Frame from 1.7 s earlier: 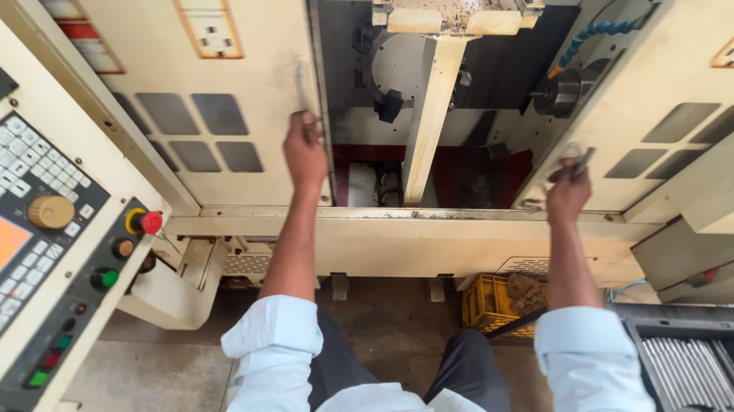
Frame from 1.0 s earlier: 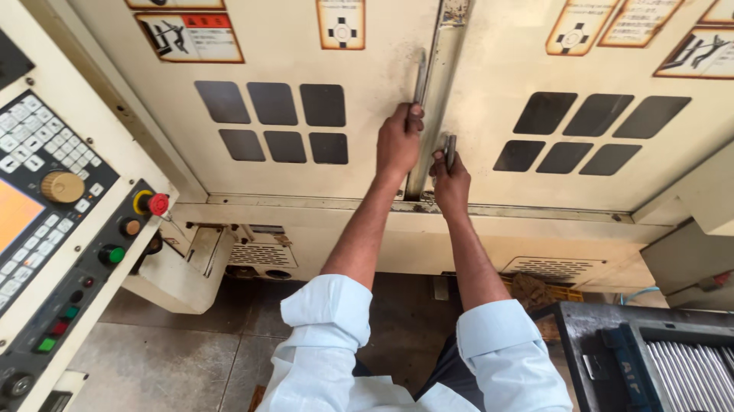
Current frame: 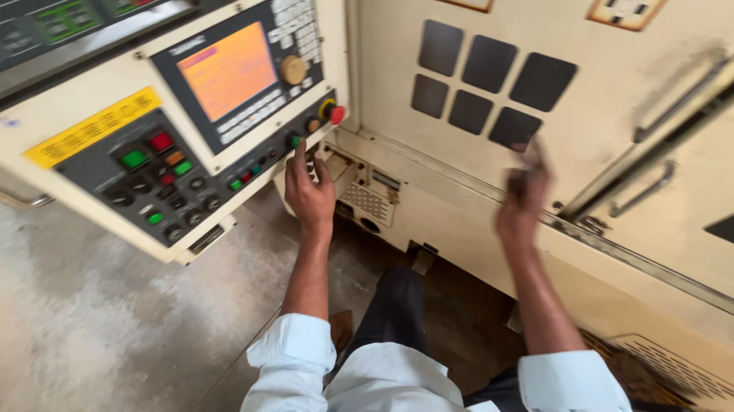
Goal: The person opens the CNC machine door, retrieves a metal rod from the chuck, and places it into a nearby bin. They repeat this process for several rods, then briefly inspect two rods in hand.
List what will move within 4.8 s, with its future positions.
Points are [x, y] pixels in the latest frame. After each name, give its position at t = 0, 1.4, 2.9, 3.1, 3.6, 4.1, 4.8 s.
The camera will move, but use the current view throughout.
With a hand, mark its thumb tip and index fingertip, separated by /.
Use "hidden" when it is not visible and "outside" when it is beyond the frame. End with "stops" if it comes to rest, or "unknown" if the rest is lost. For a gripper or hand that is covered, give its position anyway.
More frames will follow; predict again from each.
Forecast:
shiny machined metal rod: [522, 183] [477, 207] outside outside outside outside outside
left hand: [316, 156]/[302, 138] [453, 170]/[455, 154] [596, 184]/[600, 135] [605, 186]/[599, 137] [667, 260]/[684, 216] outside outside
right hand: [513, 175]/[531, 146] [468, 200]/[472, 177] outside outside outside outside outside

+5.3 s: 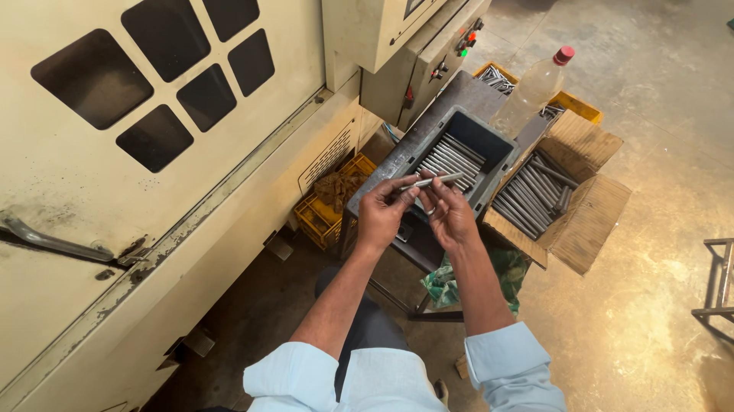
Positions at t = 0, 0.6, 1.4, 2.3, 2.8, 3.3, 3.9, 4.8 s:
shiny machined metal rod: [432, 181] [417, 211] [459, 147] hidden hidden hidden hidden hidden
pair of dark steel rods: hidden hidden hidden hidden [559, 179] [554, 176] [587, 180] [356, 241]
left hand: [419, 191]/[416, 176] [424, 214]/[423, 197] [367, 223]/[362, 206] [466, 243]/[468, 226] [496, 245]/[497, 229] [477, 242]/[477, 227] [482, 247]/[481, 234] [359, 229]/[377, 230]
right hand: [438, 179]/[438, 175] [416, 215]/[412, 198] [450, 145]/[448, 144] [481, 250]/[474, 231] [543, 197]/[549, 186] [557, 198]/[556, 201] [622, 190]/[628, 175] [370, 261]/[366, 247]

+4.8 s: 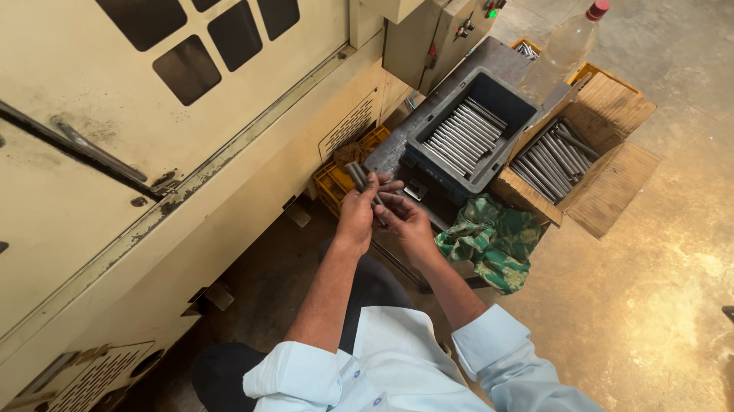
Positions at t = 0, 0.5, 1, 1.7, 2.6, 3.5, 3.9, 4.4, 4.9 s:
pair of dark steel rods: [367, 190] [388, 197] [236, 229] [183, 269] [233, 272] [75, 168] outside outside outside
left hand: [370, 177]/[388, 180] [400, 205]/[405, 178] [226, 221]/[253, 210] [147, 268]/[177, 235] [256, 265]/[260, 259] [85, 154]/[92, 160] [14, 89]/outside outside outside
right hand: [379, 209]/[377, 198] [394, 211]/[390, 201] [279, 226]/[265, 219] [249, 263]/[237, 249] [237, 269]/[216, 254] [128, 146]/[123, 120] [89, 111]/[100, 110] [88, 109]/[102, 117] [78, 109]/[104, 123]

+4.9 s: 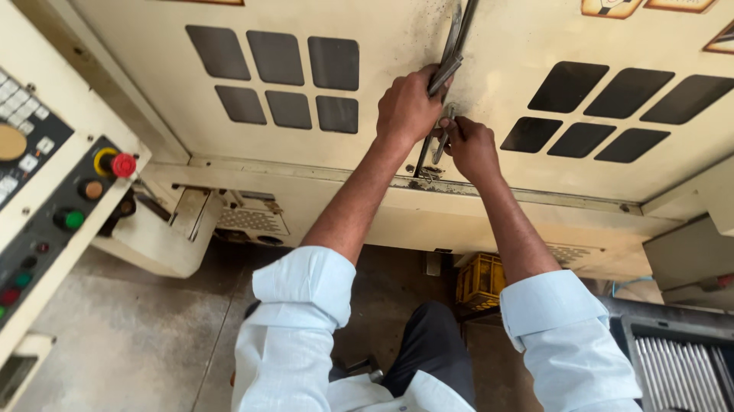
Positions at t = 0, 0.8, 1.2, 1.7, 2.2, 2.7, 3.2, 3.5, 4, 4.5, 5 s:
pair of dark steel rods: [443, 76] [431, 90] [434, 90] [425, 88] [430, 74] [430, 77] [431, 79] [432, 78] [434, 84] [431, 86] [427, 89]
left hand: [450, 76]/[444, 75] [440, 89]/[441, 85] [442, 89]/[444, 81] [444, 76]/[454, 79] [450, 59]/[459, 65] [447, 65]/[456, 70] [448, 71]/[457, 70] [449, 69]/[459, 73] [450, 74]/[457, 70] [448, 79]/[454, 76] [443, 81]/[451, 80]
right hand: [444, 117]/[442, 131] [450, 130]/[446, 138] [447, 124]/[449, 135] [447, 117]/[448, 126] [452, 112]/[455, 125] [451, 114]/[454, 122] [453, 116]/[454, 125] [452, 116]/[454, 128] [453, 119]/[455, 126] [450, 120]/[450, 127] [447, 119]/[447, 126]

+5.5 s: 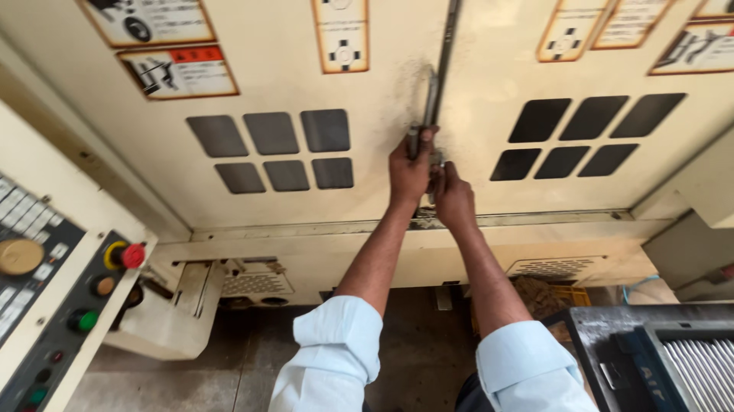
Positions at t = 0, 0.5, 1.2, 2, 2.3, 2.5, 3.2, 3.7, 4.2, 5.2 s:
pair of dark steel rods: [413, 142] [411, 143] [408, 146] [411, 145] [416, 141] [419, 141] [449, 112] [455, 112] [465, 100] [455, 111]
left hand: [429, 133]/[436, 130] [425, 136]/[433, 132] [423, 136]/[431, 134] [427, 136]/[432, 136] [430, 134]/[438, 133] [432, 131]/[435, 129] [454, 93]/[440, 66] [447, 110]/[448, 91] [461, 105]/[456, 79] [457, 120]/[458, 88]
right hand: [437, 164]/[437, 166] [435, 166]/[435, 170] [435, 169]/[435, 171] [436, 167]/[438, 168] [437, 164]/[436, 168] [434, 161]/[443, 163] [442, 168]/[442, 157] [438, 152]/[445, 152] [465, 139]/[446, 135] [444, 135]/[431, 151]

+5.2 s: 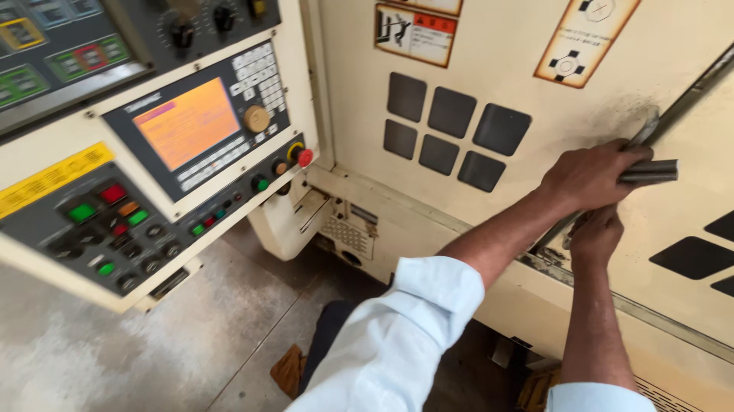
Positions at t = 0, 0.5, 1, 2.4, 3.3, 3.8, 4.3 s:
pair of dark steel rods: [645, 173] [484, 238] [434, 277] [432, 345] [439, 386] [456, 384] [445, 380]
left hand: [643, 183]/[663, 151] [501, 252]/[501, 238] [450, 291]/[455, 284] [454, 345]/[456, 364] outside/[453, 397] outside/[445, 400] outside/[438, 394]

